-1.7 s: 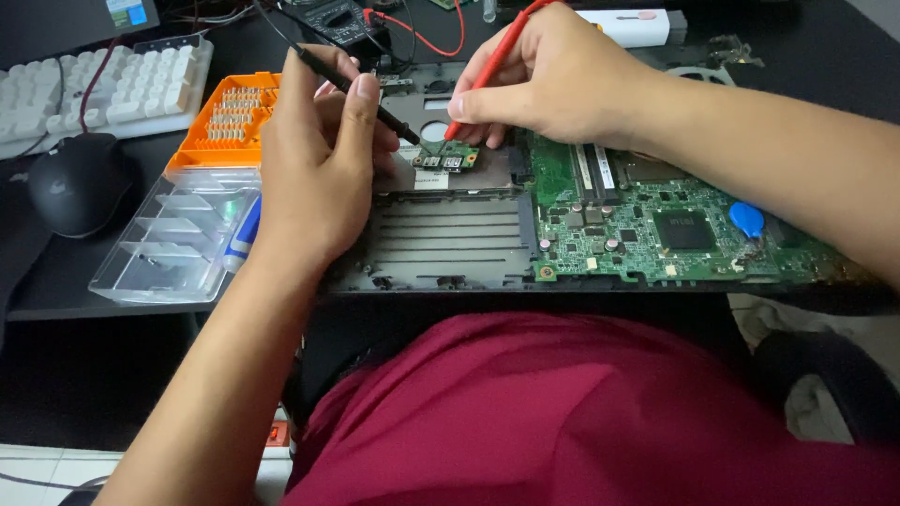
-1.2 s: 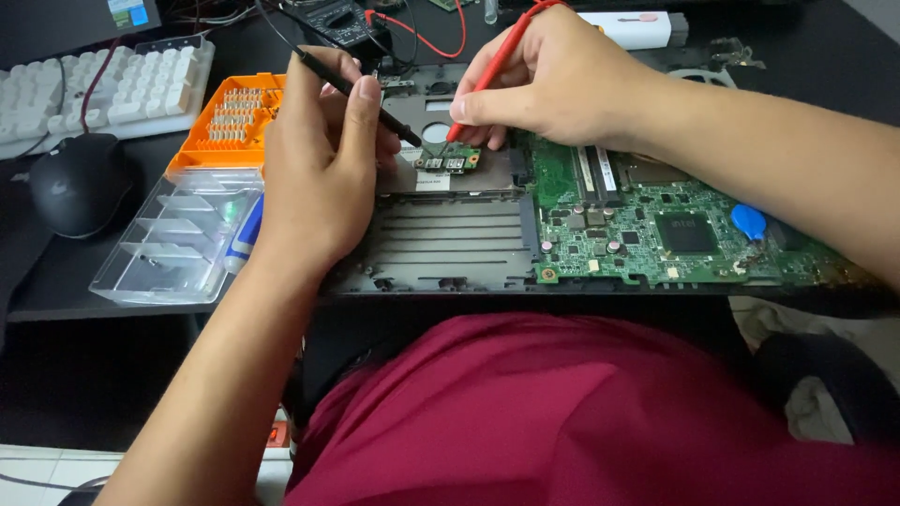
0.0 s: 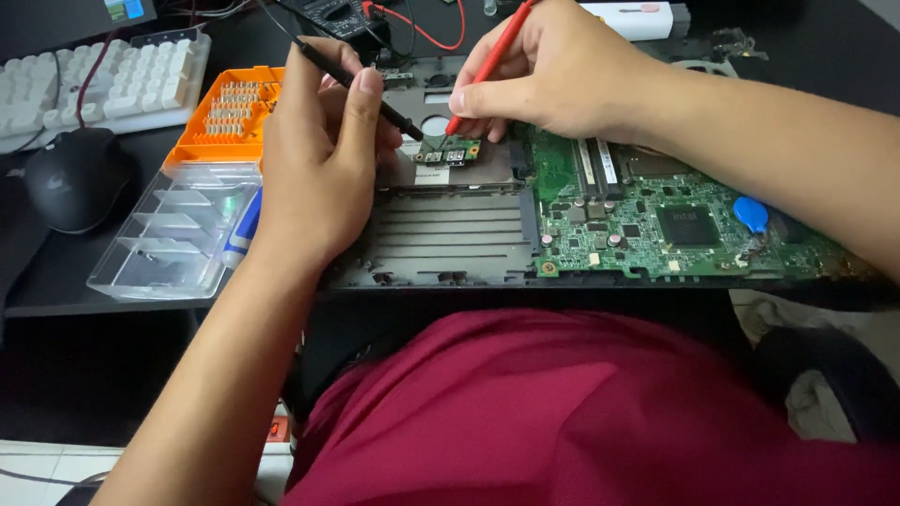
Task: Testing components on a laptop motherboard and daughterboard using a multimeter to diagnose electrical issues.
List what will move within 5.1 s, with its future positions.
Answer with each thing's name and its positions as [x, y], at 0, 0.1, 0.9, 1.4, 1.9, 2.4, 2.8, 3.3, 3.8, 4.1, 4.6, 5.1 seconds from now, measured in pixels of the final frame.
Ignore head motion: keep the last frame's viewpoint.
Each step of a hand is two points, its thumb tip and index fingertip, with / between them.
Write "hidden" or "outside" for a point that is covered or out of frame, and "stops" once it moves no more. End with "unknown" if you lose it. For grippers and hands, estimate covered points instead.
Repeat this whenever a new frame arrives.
left hand: [369, 77]/[360, 83] [369, 77]/[360, 83] [370, 78]/[361, 84] [376, 78]/[366, 81] [376, 77]/[365, 81] [377, 79]/[367, 81] [388, 81]/[373, 85] stops
right hand: [450, 108]/[457, 115] [449, 107]/[458, 115] [449, 101]/[455, 108] [451, 98]/[457, 109] [451, 100]/[458, 107] [463, 96]/[468, 108] [462, 97]/[468, 108] [464, 96]/[470, 108] [465, 98]/[474, 110] [458, 104]/[472, 115] [463, 95]/[475, 106] [461, 96]/[471, 108]

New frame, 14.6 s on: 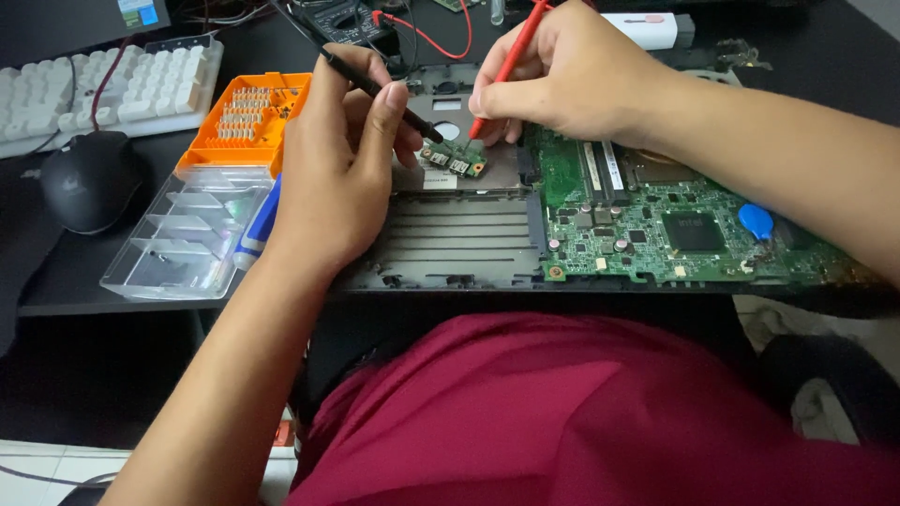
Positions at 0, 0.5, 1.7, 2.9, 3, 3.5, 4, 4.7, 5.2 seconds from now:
black multimeter probe: [388, 100] [387, 101] [386, 104] [375, 104] [383, 105] [391, 103] [348, 94] [372, 101] [370, 99]
left hand: [397, 88]/[386, 93] [395, 88]/[384, 92] [390, 89]/[382, 92] [376, 81]/[372, 89] [390, 85]/[380, 94] [399, 87]/[386, 96] [346, 66]/[339, 81] [373, 82]/[372, 89] [377, 81]/[372, 90]
right hand: [467, 105]/[482, 119] [469, 101]/[481, 115] [466, 100]/[474, 111] [478, 103]/[484, 118] [472, 107]/[478, 122] [465, 93]/[471, 102] [462, 95]/[469, 101] [461, 101]/[467, 104] [470, 107]/[479, 121]

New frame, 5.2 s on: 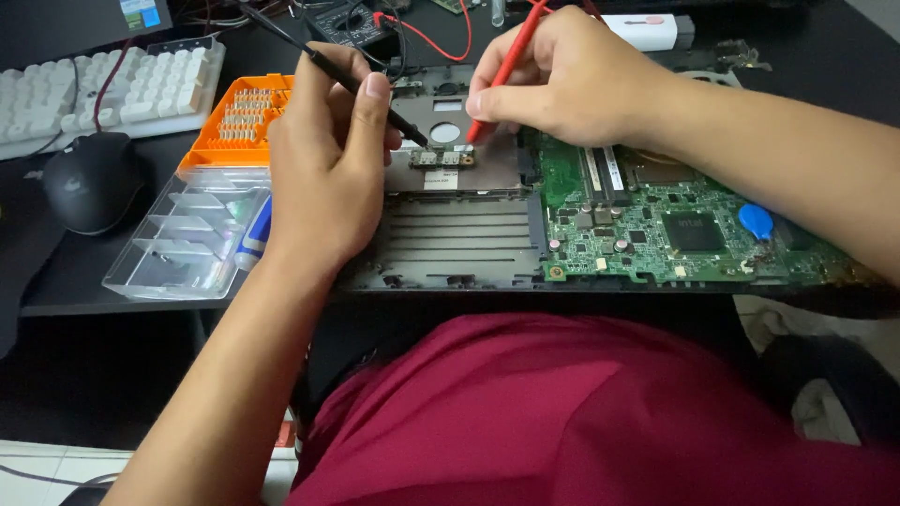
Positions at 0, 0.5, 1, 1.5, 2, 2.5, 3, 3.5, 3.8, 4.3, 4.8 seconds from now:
right hand: [469, 108]/[478, 121] [464, 122]/[473, 132] [461, 115]/[472, 129] [458, 116]/[465, 130] [457, 102]/[454, 113] stops

